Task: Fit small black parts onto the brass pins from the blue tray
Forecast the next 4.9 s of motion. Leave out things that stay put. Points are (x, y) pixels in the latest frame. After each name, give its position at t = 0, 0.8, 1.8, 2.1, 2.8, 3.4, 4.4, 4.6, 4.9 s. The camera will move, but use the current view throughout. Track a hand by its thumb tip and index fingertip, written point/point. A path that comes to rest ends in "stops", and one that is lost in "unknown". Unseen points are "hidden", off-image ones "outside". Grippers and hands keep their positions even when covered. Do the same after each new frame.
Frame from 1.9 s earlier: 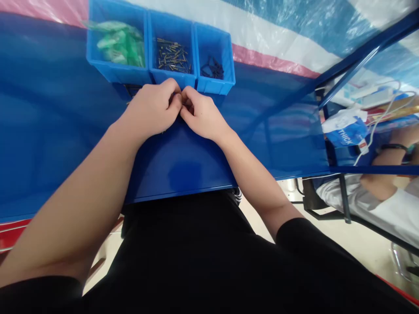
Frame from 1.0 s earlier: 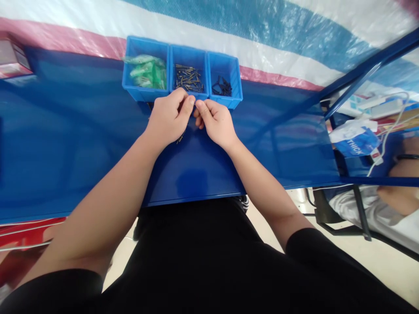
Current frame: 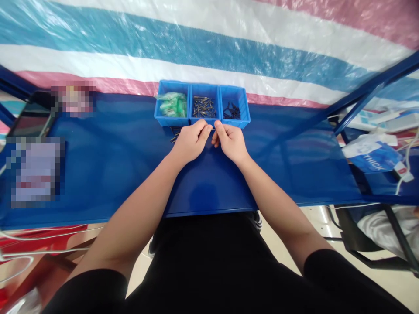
left hand: (211, 127)/(207, 136) (209, 125)/(203, 138) (211, 117)/(209, 125) (208, 116)/(205, 130) (207, 117)/(203, 129) (203, 115)/(199, 129) (192, 110)/(194, 126) (187, 108)/(191, 124) (183, 107)/(188, 120)
right hand: (216, 121)/(214, 139) (214, 123)/(212, 137) (215, 115)/(213, 130) (213, 118)/(211, 128) (230, 106)/(223, 128) (234, 107)/(226, 120) (231, 119)/(227, 115) (232, 111)/(228, 106) (227, 93)/(223, 84)

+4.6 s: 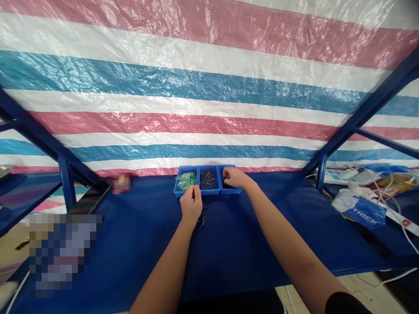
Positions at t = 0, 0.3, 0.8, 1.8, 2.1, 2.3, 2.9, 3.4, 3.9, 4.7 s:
small black part: hidden hidden hidden (209, 203) (213, 192) stops
left hand: (197, 186)/(199, 196) (194, 186)/(197, 193) (194, 186)/(197, 193) (198, 186)/(198, 195) (205, 189)/(206, 192) (209, 191)/(208, 189) stops
right hand: (228, 181)/(225, 178) (222, 173)/(219, 168) (214, 202)/(205, 198) (214, 207)/(208, 205) (214, 194)/(212, 192) (214, 191)/(213, 189) (213, 192)/(210, 190) (214, 189)/(211, 192) (213, 191)/(211, 189) (214, 191)/(211, 188)

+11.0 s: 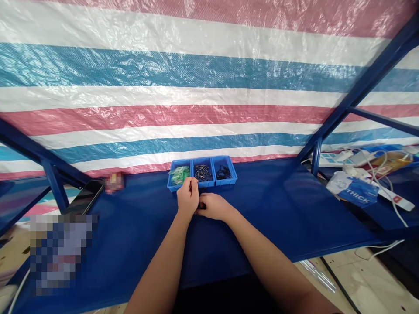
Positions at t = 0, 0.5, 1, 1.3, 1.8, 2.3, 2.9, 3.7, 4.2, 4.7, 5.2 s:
small black part: hidden (203, 196) (203, 193) (205, 183) (208, 181) (206, 181) stops
left hand: (194, 180)/(197, 182) (195, 181)/(198, 182) (196, 180)/(199, 182) (199, 181)/(200, 183) (202, 182)/(203, 183) (202, 182)/(202, 185) (201, 181)/(201, 189) (201, 181)/(202, 184) (201, 181)/(200, 188) (202, 181)/(202, 184) (201, 181)/(199, 190)
right hand: (196, 213)/(199, 210) (206, 198)/(200, 197) (209, 197)/(201, 192) (205, 190)/(204, 183) (210, 180)/(213, 176) (207, 182)/(210, 179) (207, 181)/(207, 179) (207, 182)/(205, 180) (205, 184)/(203, 181) (206, 182)/(204, 187) (205, 183)/(204, 181)

